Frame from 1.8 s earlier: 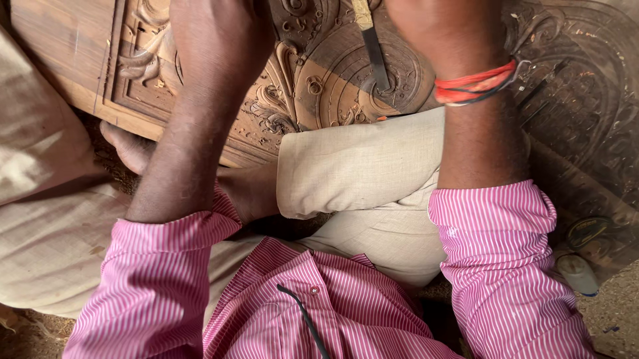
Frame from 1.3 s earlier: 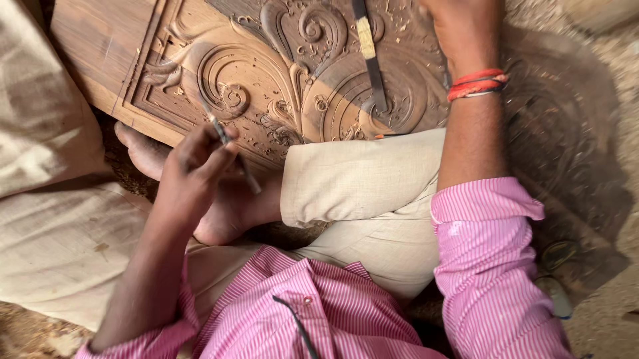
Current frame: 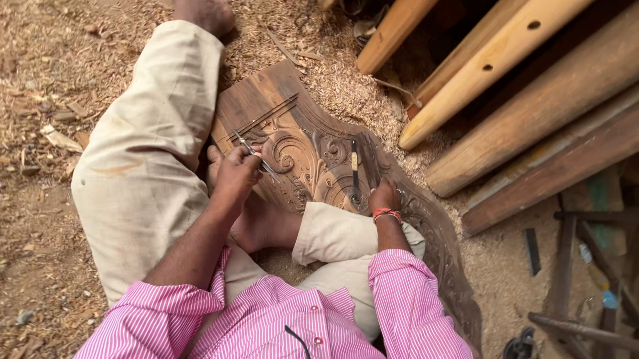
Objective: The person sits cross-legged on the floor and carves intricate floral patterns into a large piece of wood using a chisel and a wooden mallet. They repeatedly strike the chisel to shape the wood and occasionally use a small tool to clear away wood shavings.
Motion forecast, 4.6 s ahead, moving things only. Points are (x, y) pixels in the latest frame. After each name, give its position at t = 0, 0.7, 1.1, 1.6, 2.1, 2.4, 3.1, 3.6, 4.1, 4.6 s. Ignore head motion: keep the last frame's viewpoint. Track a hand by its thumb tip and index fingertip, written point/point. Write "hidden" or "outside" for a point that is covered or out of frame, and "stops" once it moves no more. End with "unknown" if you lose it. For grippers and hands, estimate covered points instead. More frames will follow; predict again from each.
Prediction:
thin metal carving chisel: (256, 156) (266, 157) (267, 163) (268, 162) (266, 146) (271, 121) (295, 84) (288, 118) (281, 155) (289, 152)
flat black chisel with cream tape band: (354, 167) (354, 167) (351, 168) (336, 190) stops
left hand: (259, 156)/(261, 152) (269, 156)/(269, 155) (271, 160)/(271, 160) (273, 164)/(272, 159) (279, 156)/(274, 152) (285, 126)/(276, 123) (300, 92)/(296, 82) (305, 135)/(311, 127) (286, 155)/(288, 160) (293, 153)/(293, 152)
right hand: (373, 190)/(381, 182) (358, 181)/(363, 176) (362, 178)/(363, 176) (355, 188)/(353, 190) (371, 166)/(373, 164) (361, 179)/(380, 173) (383, 146)/(379, 149) (378, 145)/(379, 147) (372, 151)/(373, 150) (365, 154)/(369, 152)

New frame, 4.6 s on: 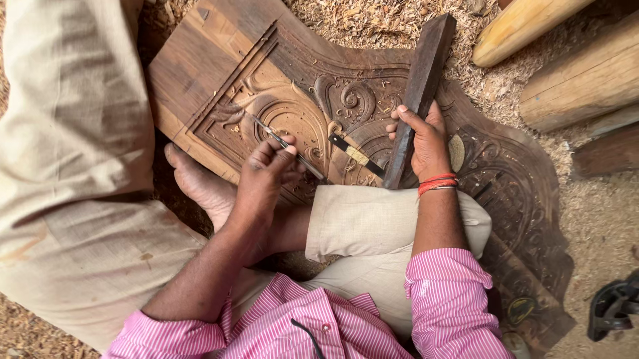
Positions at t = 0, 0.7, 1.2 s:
thin metal carving chisel: (285, 146) (314, 160) (256, 100)
left hand: (290, 148)/(292, 141) (320, 165)/(317, 156) (265, 115)/(265, 98)
right hand: (401, 108)/(408, 98) (397, 99)/(402, 94) (397, 95)/(402, 92)

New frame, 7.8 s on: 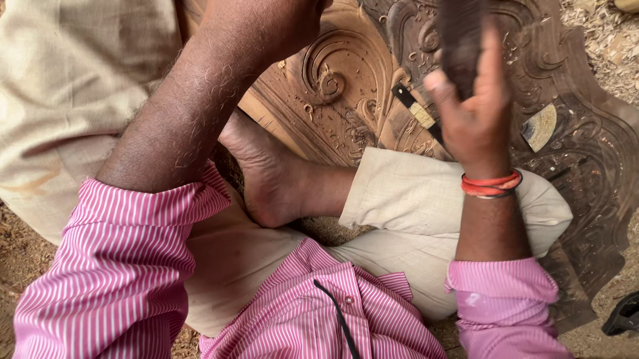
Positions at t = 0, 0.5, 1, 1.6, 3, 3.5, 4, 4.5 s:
thin metal carving chisel: hidden hidden (304, 2) (205, 64) (163, 52) (164, 50) (166, 49) (174, 52)
long dark wooden mallet stick: (460, 45) (488, 50) (493, 48) (475, 42) (521, 223) (529, 220) (531, 222) (533, 225)
right hand: (430, 74)/(486, 13) (451, 68)/(513, 14) (458, 59)/(506, 6) (452, 60)/(464, 43) (523, 276)/(502, 195) (527, 269)/(507, 191) (530, 272)/(509, 192) (533, 273)/(510, 194)

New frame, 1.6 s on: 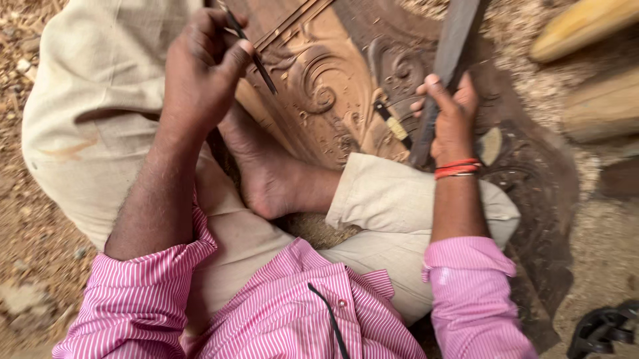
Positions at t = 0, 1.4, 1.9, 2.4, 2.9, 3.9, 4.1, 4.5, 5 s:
thin metal carving chisel: (248, 46) (216, 33) (218, 30) (220, 30) (225, 33) (307, 5) (309, 6) (314, 8) (313, 11)
long dark wooden mallet stick: (446, 68) (489, 209) (495, 208) (497, 209) (499, 211) (502, 193) (504, 187) (508, 184) (432, 66)
left hand: (247, 46)/(239, 30) (228, 38)/(220, 24) (230, 36)/(222, 22) (232, 33)/(226, 22) (234, 34)/(229, 24) (297, 19)/(299, 6) (299, 9)/outside (303, 27)/(300, 14) (301, 36)/(300, 24)
right hand: (430, 79)/(438, 70) (495, 253)/(473, 190) (497, 250)/(475, 189) (500, 250)/(477, 189) (502, 251)/(479, 190) (508, 235)/(480, 179) (507, 229)/(481, 180) (510, 226)/(486, 179) (392, 133)/(446, 73)

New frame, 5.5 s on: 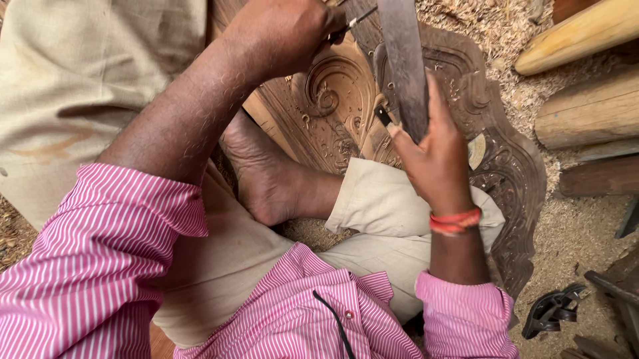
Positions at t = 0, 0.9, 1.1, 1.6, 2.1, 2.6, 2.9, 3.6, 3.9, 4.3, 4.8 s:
thin metal carving chisel: (346, 26) (347, 32) (346, 37) (350, 55) (336, 79) (332, 77) (337, 74) (333, 85) stops
long dark wooden mallet stick: (407, 68) (447, 92) (405, 86) (397, 93) (422, 112) (445, 116) (412, 117) (419, 117) (390, 119) (388, 123) (430, 126)
left hand: (326, 36)/(333, 27) (328, 41)/(336, 29) (329, 43)/(337, 31) (334, 49)/(333, 44) (370, 64)/(361, 71) (364, 62)/(353, 72) (365, 60)/(354, 68) (366, 75)/(355, 78) (366, 78)/(355, 77) (364, 75)/(351, 74) (366, 76)/(352, 82)
right hand: (406, 126)/(445, 69) (395, 133)/(453, 84) (393, 141)/(437, 91) (368, 158)/(419, 118) (379, 178)/(427, 137) (392, 164)/(425, 136) (385, 157)/(403, 132) (376, 159)/(381, 150) (370, 157)/(374, 144) (371, 152)/(371, 143) (381, 153)/(382, 144)

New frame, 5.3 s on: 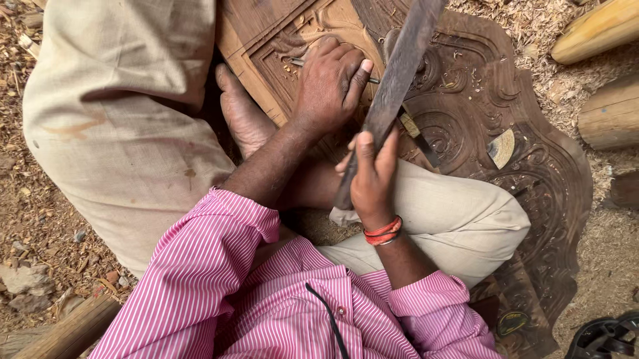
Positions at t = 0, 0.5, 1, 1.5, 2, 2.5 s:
thin metal carving chisel: (335, 71) (338, 67) (334, 73) (328, 68) (333, 54) hidden
long dark wooden mallet stick: (388, 100) (422, 100) (415, 110) (392, 102) (413, 101) (405, 98)
left hand: (371, 62)/(362, 63) (370, 62)/(361, 61) (370, 66)/(361, 69) (363, 58)/(354, 59) (367, 39)/(356, 43) (359, 18)/(351, 18)
right hand: (376, 134)/(381, 119) (387, 132)/(387, 120) (380, 139)/(382, 124) (378, 133)/(378, 120) (390, 124)/(391, 109) (386, 119)/(387, 93)

